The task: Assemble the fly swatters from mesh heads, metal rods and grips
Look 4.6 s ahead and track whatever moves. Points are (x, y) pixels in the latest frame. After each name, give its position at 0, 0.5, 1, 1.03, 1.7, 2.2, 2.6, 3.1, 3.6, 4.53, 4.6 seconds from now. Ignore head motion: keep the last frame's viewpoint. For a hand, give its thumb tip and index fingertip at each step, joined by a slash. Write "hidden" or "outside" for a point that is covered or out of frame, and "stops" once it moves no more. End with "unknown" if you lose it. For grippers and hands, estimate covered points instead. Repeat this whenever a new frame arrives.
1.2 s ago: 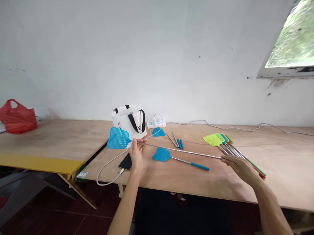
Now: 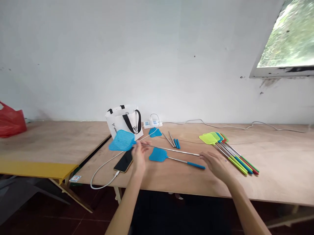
blue telescopic fly swatter: (159, 148) (161, 150) (170, 157) (169, 156) (169, 160) (170, 162) (174, 161) (175, 162) (173, 158) stops
left hand: (140, 140)/(146, 145) (134, 138)/(142, 140) (178, 157)/(186, 160) (177, 157)/(185, 160) (179, 164)/(179, 173) (178, 165)/(178, 172) (179, 165)/(179, 171) (177, 164)/(178, 162) (173, 164)/(174, 155) stops
right hand: (201, 157)/(199, 160) (208, 161)/(208, 166) (182, 164)/(177, 164) (182, 164)/(176, 163) (183, 164)/(181, 164) (188, 163)/(182, 160) (184, 166)/(181, 167) (183, 165)/(181, 166) (185, 164)/(183, 166) (189, 166)/(188, 163) (189, 166)/(189, 163)

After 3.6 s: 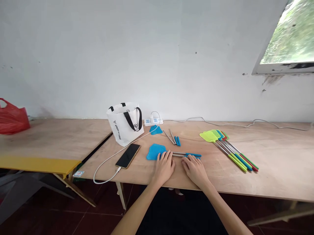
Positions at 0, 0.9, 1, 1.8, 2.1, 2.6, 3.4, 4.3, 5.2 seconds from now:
blue telescopic fly swatter: (174, 155) (172, 155) (172, 155) (172, 155) (172, 155) (172, 155) (171, 156) (189, 136) (212, 148)
blue telescopic fly swatter: (175, 153) (173, 152) (173, 152) (173, 152) (173, 152) (173, 152) (173, 152) (192, 133) (216, 145)
left hand: (173, 161)/(175, 152) (174, 161)/(175, 153) (174, 161)/(175, 153) (176, 164)/(174, 169) stops
right hand: (185, 161)/(183, 163) (189, 163)/(189, 160) (190, 163)/(189, 160) (189, 164)/(187, 160) (189, 165)/(187, 160) (189, 164)/(187, 159) (190, 161)/(188, 157) (209, 150)/(208, 151) (232, 157)/(227, 152)

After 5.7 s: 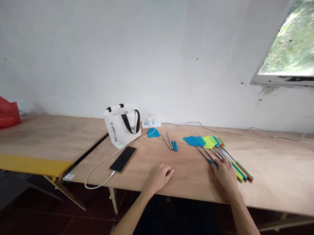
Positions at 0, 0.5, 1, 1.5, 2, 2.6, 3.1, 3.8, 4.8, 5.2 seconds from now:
blue telescopic fly swatter: (202, 152) (212, 152) (212, 155) stops
blue telescopic fly swatter: (207, 152) (215, 151) (215, 154) stops
stack of blue mesh heads: (154, 133) (154, 133) (154, 133) (154, 133) (154, 132) (154, 136) (155, 161) (158, 160) (152, 157) (148, 156)
metal rod: (166, 142) (166, 142) (166, 142) (166, 142) (166, 142) (166, 142) (172, 157) (179, 157) stops
metal rod: (170, 140) (170, 140) (170, 140) (170, 140) (170, 140) (170, 141) (176, 156) (181, 157) (182, 158) (184, 158)
blue handle grip: (174, 146) (174, 146) (174, 146) (174, 146) (173, 144) (173, 146) hidden hidden (189, 165) (190, 166)
blue handle grip: (176, 146) (176, 146) (176, 146) (176, 146) (174, 145) hidden hidden hidden hidden (194, 166)
left hand: (173, 169)/(169, 177) (173, 169)/(170, 177) (172, 164)/(170, 169) (159, 141)/(159, 140) (158, 135)/(152, 132) (160, 141)/(157, 136) (161, 173)/(158, 161) (165, 166)/(160, 155) (159, 163)/(163, 158) (156, 163)/(162, 159)
right hand: (213, 163)/(212, 161) (220, 164)/(218, 158) (195, 169)/(193, 161) (194, 168)/(192, 160) (168, 151)/(169, 143) (170, 149)/(169, 144) (176, 169)/(174, 160) (184, 167)/(182, 157) (192, 164)/(187, 161) (192, 164)/(187, 161)

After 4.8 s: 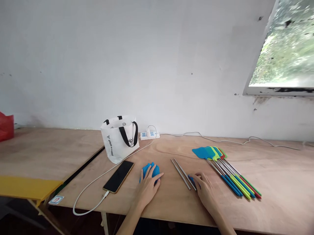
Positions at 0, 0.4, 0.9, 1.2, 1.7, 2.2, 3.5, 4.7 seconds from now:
stack of blue mesh heads: (151, 173) (146, 172) (143, 178) stops
metal rod: (181, 174) (181, 174) (181, 174) (173, 175) (173, 184) (175, 187) (174, 177) (176, 182)
metal rod: (184, 173) (185, 172) (185, 174) (175, 175) (175, 183) (177, 187) (175, 172) (175, 179)
blue handle grip: (191, 181) (193, 182) (190, 182) (181, 185) (182, 190) (188, 180) (189, 177) (185, 177)
left hand: (159, 179)/(163, 173) (155, 180)/(161, 175) (168, 187)/(176, 180) (171, 186)/(179, 182) (172, 187)/(179, 184) (173, 186)/(179, 187) (153, 176)/(160, 173) (164, 181)/(170, 181)
right hand: (195, 180)/(189, 177) (194, 180)/(189, 176) (192, 182)/(184, 176) (185, 187)/(176, 183) (186, 191)/(178, 191) (191, 181)/(187, 178) (191, 181)/(187, 179) (191, 180)/(185, 173)

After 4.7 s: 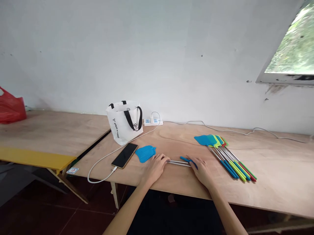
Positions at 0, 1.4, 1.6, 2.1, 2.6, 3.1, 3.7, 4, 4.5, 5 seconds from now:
metal rod: (177, 164) (169, 163) (168, 162) (166, 162) (166, 162) (165, 164) stops
metal rod: (176, 161) (170, 161) (169, 160) (167, 160) (167, 160) (167, 161) (167, 161) (167, 161) (166, 160) (170, 163)
blue handle grip: (185, 159) (192, 161) (192, 160) (192, 159) (187, 162) (188, 163) (186, 164) (179, 167) stops
left hand: (166, 162)/(171, 162) (167, 161)/(168, 162) (166, 161)/(168, 161) (166, 162)/(167, 162) (169, 164)/(169, 163) (169, 164)/(168, 164) (169, 162)/(168, 165) (172, 166)/(171, 167) (170, 162)/(169, 161) (170, 163)/(169, 164)
right hand: (191, 163)/(185, 157) (191, 162)/(191, 160) (193, 162)/(191, 158) (195, 162)/(191, 156) (191, 162)/(186, 162) (191, 163)/(187, 162) (189, 163)/(185, 164) (183, 167)/(177, 167) (195, 165)/(193, 162) (196, 164)/(195, 166)

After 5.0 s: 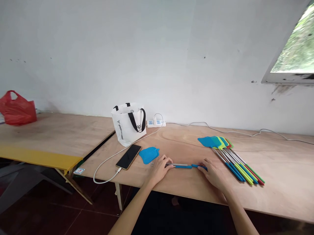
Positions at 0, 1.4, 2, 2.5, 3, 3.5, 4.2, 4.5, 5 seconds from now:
metal rod: (169, 166) (168, 169) (170, 174) (173, 164) (174, 162) (174, 163) (175, 163) stops
metal rod: (174, 164) (167, 166) (167, 163) (172, 162) (174, 158) stops
blue handle grip: (184, 167) (183, 170) (183, 176) (188, 167) (190, 165) stops
blue handle grip: (199, 166) (185, 169) (182, 165) (185, 163) (188, 160) stops
left hand: (173, 165)/(173, 165) (176, 167)/(178, 169) (171, 162)/(174, 166) (170, 166)/(174, 165) (167, 164)/(174, 161) (168, 164)/(174, 162) (169, 163)/(174, 162) (170, 165)/(174, 161) (173, 165)/(176, 167)
right hand: (199, 166)/(199, 168) (185, 169)/(182, 169) (185, 168)/(181, 165) (187, 167)/(183, 166) (190, 165)/(186, 163) (190, 168)/(185, 162) (192, 167)/(191, 159) (192, 166)/(191, 159) (188, 168)/(187, 171)

